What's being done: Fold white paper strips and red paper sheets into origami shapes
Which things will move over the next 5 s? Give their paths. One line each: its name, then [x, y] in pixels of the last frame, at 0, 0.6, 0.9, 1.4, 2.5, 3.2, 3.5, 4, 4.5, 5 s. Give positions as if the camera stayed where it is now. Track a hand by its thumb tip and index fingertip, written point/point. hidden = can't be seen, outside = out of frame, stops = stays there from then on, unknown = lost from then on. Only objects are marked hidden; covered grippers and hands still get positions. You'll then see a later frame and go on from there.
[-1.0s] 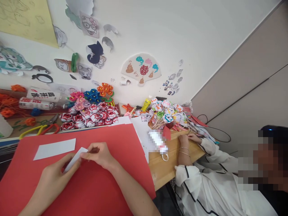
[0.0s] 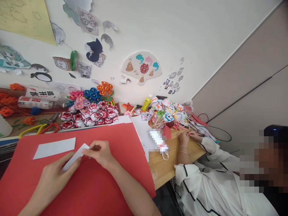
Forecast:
folded white paper strip: [76, 157] [77, 157] [77, 156] [77, 156] [77, 155] [76, 156] [76, 156] [77, 156] [78, 155] [85, 148]
left hand: [80, 159]/[79, 153] [81, 159]/[79, 157] [80, 160]/[79, 157] [80, 159]/[80, 162] [80, 157]/[79, 157] [79, 158]/[79, 155] [79, 158]/[79, 156] [81, 159]/[79, 159] [81, 159]/[81, 157] [78, 159]/[76, 161]
right hand: [80, 151]/[88, 153] [82, 149]/[90, 152] [83, 149]/[90, 152] [83, 150]/[90, 153] [80, 155]/[82, 154] [79, 156]/[81, 155] [79, 155]/[82, 154] [79, 156]/[85, 155] [80, 155]/[86, 155] [93, 144]/[95, 146]

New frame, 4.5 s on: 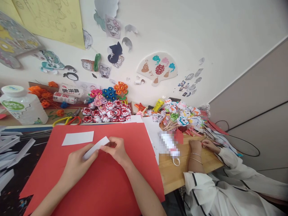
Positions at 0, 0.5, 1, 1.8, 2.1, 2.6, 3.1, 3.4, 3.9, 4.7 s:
folded white paper strip: [96, 147] [102, 141] [104, 140] [99, 147] [102, 144] [102, 144] [101, 146] stops
left hand: [98, 151]/[98, 149] [96, 150]/[94, 152] [96, 146]/[92, 143] [101, 152]/[98, 153] [100, 150]/[93, 158] [100, 151]/[98, 151] [97, 147]/[94, 159] [98, 148]/[95, 157] [99, 149]/[98, 154] [101, 151]/[100, 152]
right hand: [99, 147]/[103, 148] [109, 139]/[111, 141] [109, 139]/[110, 140] [103, 145]/[105, 144] [105, 142]/[107, 142] [105, 144]/[107, 142] [103, 148]/[105, 144] [104, 145]/[104, 140] [122, 148]/[119, 143] [168, 148]/[178, 140]

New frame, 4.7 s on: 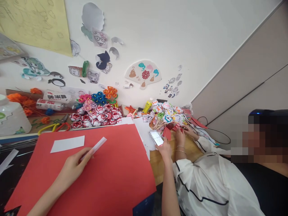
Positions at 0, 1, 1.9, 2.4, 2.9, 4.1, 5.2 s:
smartphone with lit screen and strap: [158, 139] [151, 147] [155, 148] stops
white phone: hidden [158, 138] [161, 139] [163, 139] [163, 136] [161, 143] [166, 144]
right hand: [158, 145]/[165, 136] [153, 154]/[159, 144] unknown

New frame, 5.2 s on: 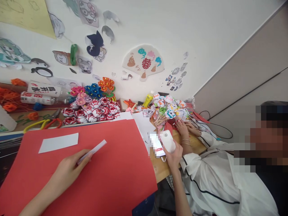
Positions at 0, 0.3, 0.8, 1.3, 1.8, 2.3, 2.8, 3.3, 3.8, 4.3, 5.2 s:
folded white paper strip: [93, 152] [93, 152] [93, 152] [93, 152] [93, 152] [93, 153] [93, 153] [93, 154] [92, 154] [83, 151] [90, 150]
white phone: [168, 142] [169, 139] [171, 138] [173, 138] [165, 140] [170, 140] [171, 140] [166, 144] [167, 146] stops
left hand: [89, 157]/[93, 153] [90, 157]/[93, 154] [90, 156]/[92, 155] [90, 156]/[92, 155] [91, 156]/[93, 156] [91, 156]/[93, 156] [91, 156]/[93, 155] [91, 156]/[93, 157] [88, 155]/[88, 163] [83, 152]/[84, 163] [87, 152]/[91, 150]
right hand: [165, 146]/[174, 140] [166, 144]/[172, 138] [169, 141]/[175, 134] [172, 141]/[177, 133] [164, 141]/[168, 133] [172, 139]/[175, 133] [173, 140]/[175, 134] [165, 144]/[167, 137] [138, 143]/[138, 136] [127, 152]/[120, 163] [90, 143]/[91, 144]

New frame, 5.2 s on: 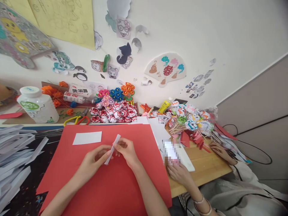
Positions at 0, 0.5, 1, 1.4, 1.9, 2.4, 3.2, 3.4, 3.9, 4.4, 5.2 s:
folded white paper strip: [112, 149] [113, 148] [110, 158] [109, 159] [110, 160] [115, 157] [115, 158] [115, 158] [115, 161] stops
left hand: [111, 151]/[113, 150] [110, 152]/[111, 149] [107, 149]/[106, 151] [104, 149]/[103, 148] [104, 152]/[106, 149] [104, 152]/[108, 149] [107, 148]/[107, 149] [108, 149]/[108, 150] [108, 150]/[108, 152] stops
right hand: [114, 144]/[114, 144] [116, 145]/[112, 140] [111, 151]/[108, 149] [109, 152]/[106, 153] [110, 152]/[108, 154] [112, 149]/[111, 153] [112, 151]/[114, 157] [111, 152]/[117, 158] [108, 157]/[113, 160] [109, 157]/[112, 160] [110, 155]/[116, 160]

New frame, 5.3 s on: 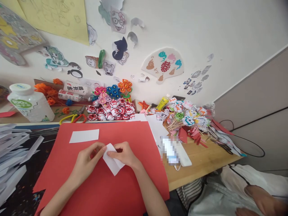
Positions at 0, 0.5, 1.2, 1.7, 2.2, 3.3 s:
right hand: [108, 153]/[114, 157] [108, 153]/[113, 157] [108, 153]/[111, 156] [109, 152]/[114, 157] [109, 152]/[115, 156] [108, 148]/[109, 147]

